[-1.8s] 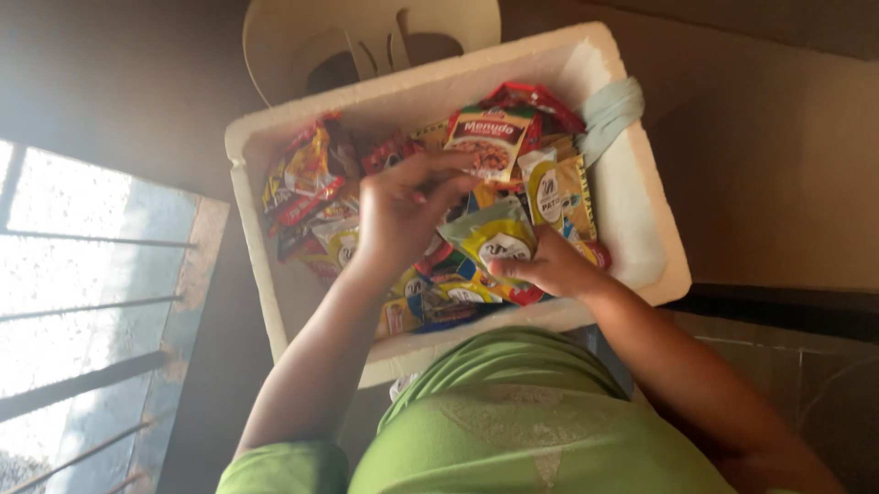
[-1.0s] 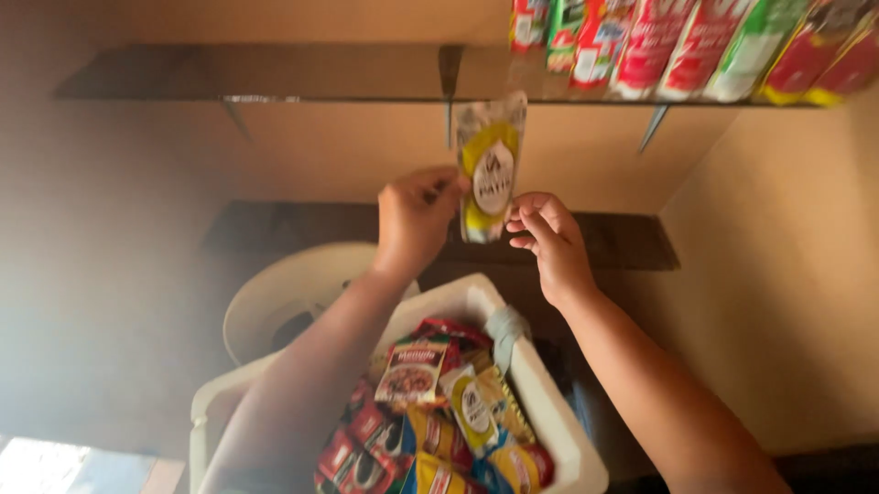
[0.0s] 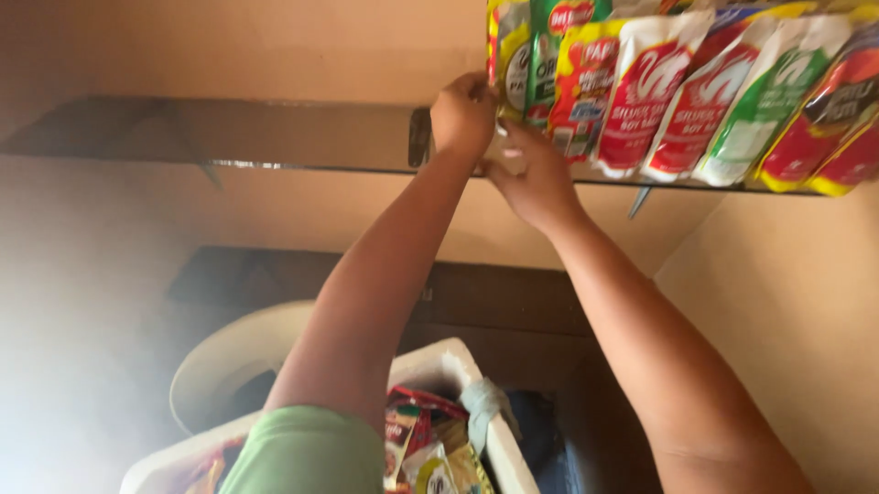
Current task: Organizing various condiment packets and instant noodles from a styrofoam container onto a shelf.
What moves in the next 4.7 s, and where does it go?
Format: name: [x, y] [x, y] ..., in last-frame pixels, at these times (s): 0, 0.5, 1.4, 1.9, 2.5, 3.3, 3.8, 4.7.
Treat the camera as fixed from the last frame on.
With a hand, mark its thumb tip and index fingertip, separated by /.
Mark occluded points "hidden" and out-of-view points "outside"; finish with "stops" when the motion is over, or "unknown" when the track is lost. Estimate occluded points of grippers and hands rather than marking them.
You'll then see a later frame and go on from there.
yellow Patis fish sauce pouch: [514, 69] hidden hidden hidden [515, 10] [515, 10] [515, 10] hidden
yellow Patis fish sauce pouch: [434, 475] [434, 475] [419, 420] [423, 363] [486, 126] [510, 67] [516, 68] hidden
left hand: [493, 87]/[484, 76] [449, 270]/[441, 270] [412, 444]/[402, 414] [414, 380]/[416, 378] [472, 151]/[462, 141] [489, 89]/[483, 81] [496, 87]/[493, 77] [341, 370]/[344, 362]
right hand: [484, 168]/[501, 120] [468, 274]/[466, 280] [434, 411]/[433, 403] [457, 338]/[446, 336] [522, 123]/[518, 103] [522, 153]/[527, 121] [517, 155]/[523, 125] [389, 350]/[388, 350]

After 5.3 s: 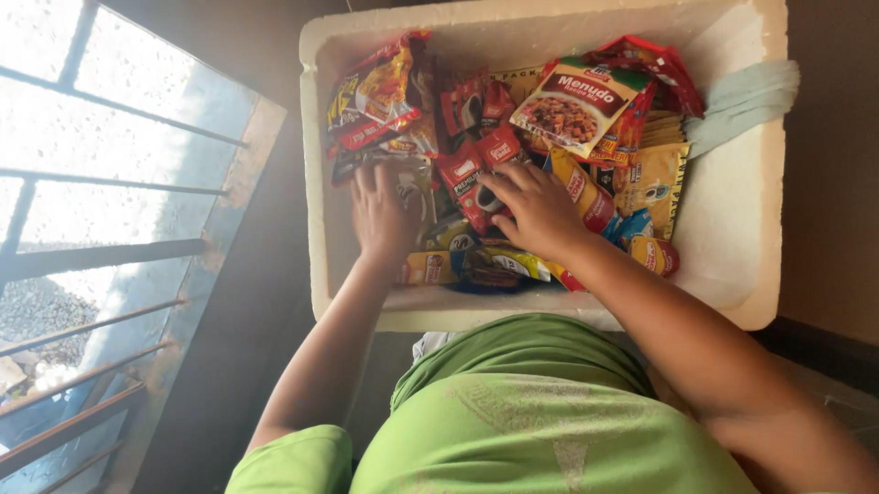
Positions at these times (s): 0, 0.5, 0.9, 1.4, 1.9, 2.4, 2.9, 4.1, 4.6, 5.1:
yellow Patis fish sauce pouch: [409, 192] [429, 198] [524, 159] [551, 162] [600, 152] [683, 129] outside hidden hidden hidden
yellow Patis fish sauce pouch: [457, 240] [457, 240] [457, 240] [470, 223] [558, 187] [572, 179] [676, 196] [676, 196] [676, 196] [568, 121]
left hand: [419, 194]/[409, 172] [433, 184]/[414, 156] [469, 179]/[462, 170] [456, 236]/[453, 232] [536, 116]/[534, 113] [616, 108]/[629, 87] outside unknown
right hand: [495, 222]/[482, 178] [482, 221]/[488, 164] [539, 184]/[527, 173] [566, 177]/[556, 164] [596, 181]/[585, 158] [695, 142]/[686, 126] outside outside [822, 34]/[809, 17] [573, 198]/[574, 182]

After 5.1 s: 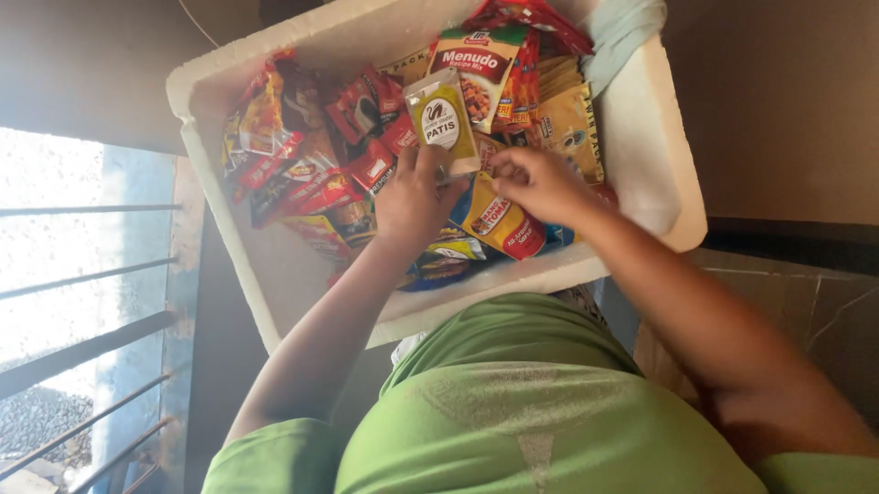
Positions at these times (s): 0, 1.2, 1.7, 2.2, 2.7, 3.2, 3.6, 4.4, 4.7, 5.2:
yellow Patis fish sauce pouch: [442, 125] [474, 214] [554, 125] [570, 114] outside hidden hidden hidden hidden hidden
yellow Patis fish sauce pouch: [456, 248] hidden [453, 167] [475, 135] [466, 204] stops
left hand: [464, 185]/[446, 153] [470, 270]/[458, 255] [436, 188]/[431, 187] [479, 102]/[489, 86] outside unknown
right hand: [493, 188]/[492, 171] [495, 230]/[478, 216] [564, 156]/[553, 135] [575, 116]/[565, 103] outside unknown

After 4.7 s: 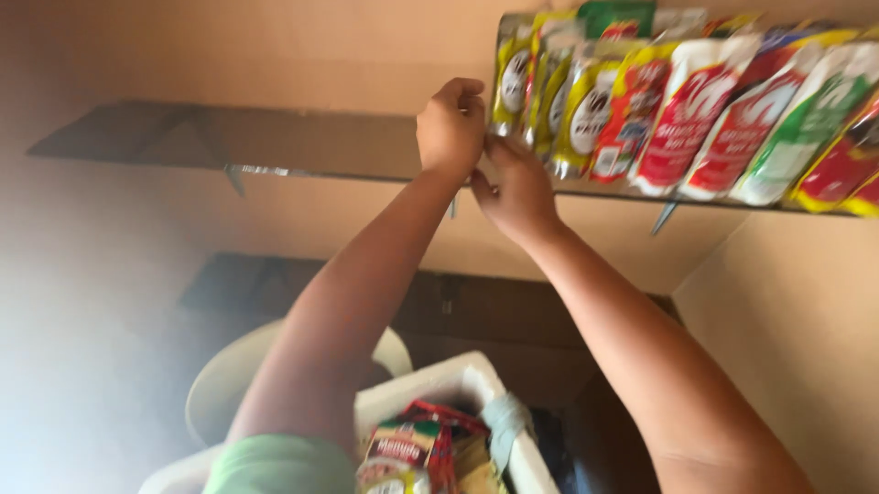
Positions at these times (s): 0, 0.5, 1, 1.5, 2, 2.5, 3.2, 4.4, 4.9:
yellow Patis fish sauce pouch: [391, 483] [391, 483] [391, 428] [405, 466] [417, 402] [446, 257] [501, 49] hidden hidden
left hand: [467, 102]/[471, 88] [397, 354]/[400, 346] [380, 482]/[379, 463] [388, 468]/[368, 438] [407, 426]/[400, 413] [424, 259]/[421, 258] [481, 74]/[463, 79] unknown
right hand: [472, 178]/[479, 146] [439, 358]/[431, 347] [423, 461]/[418, 445] [424, 482]/[430, 428] [435, 420]/[430, 405] [464, 271]/[455, 260] [499, 149]/[528, 102] [464, 274]/[465, 276] [461, 455]/[467, 411]

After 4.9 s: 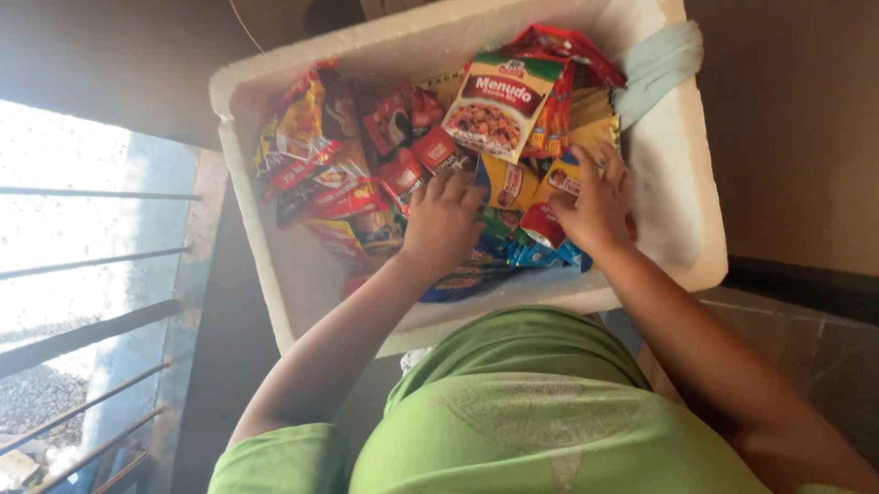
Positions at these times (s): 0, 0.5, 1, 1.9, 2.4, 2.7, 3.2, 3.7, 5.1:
Mang Tomas sauce pouch: [555, 200] [544, 222] [541, 205] [686, 76] hidden hidden hidden hidden hidden
Mang Tomas sauce pouch: [508, 185] [512, 179] [519, 197] [618, 13] hidden hidden hidden hidden hidden
left hand: [478, 224]/[480, 193] [499, 200]/[500, 175] [514, 197]/[539, 172] [588, 48]/[595, 36] unknown
right hand: [551, 195]/[571, 150] [569, 192]/[575, 169] [552, 217]/[549, 203] outside unknown

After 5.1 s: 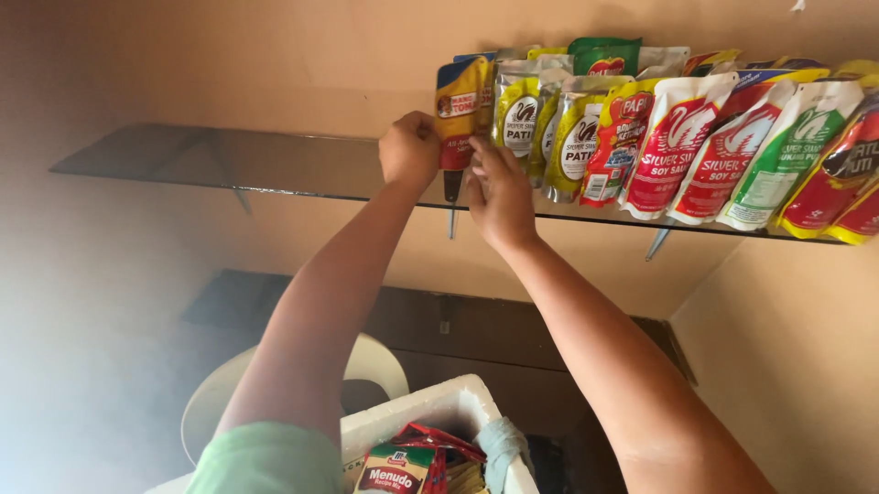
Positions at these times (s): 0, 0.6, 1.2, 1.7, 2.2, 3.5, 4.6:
Mang Tomas sauce pouch: outside outside outside outside outside [368, 493] [418, 466]
Papa banana ketchup pouch: hidden hidden outside outside outside hidden [366, 447]
left hand: [431, 132]/[433, 126] [425, 147]/[426, 132] [368, 461]/[372, 453] outside outside outside/[312, 493] [370, 414]/[374, 410]
right hand: [473, 177]/[472, 137] [481, 193]/[468, 173] [418, 430]/[412, 422] outside outside/[403, 493] outside [432, 476]/[422, 448]

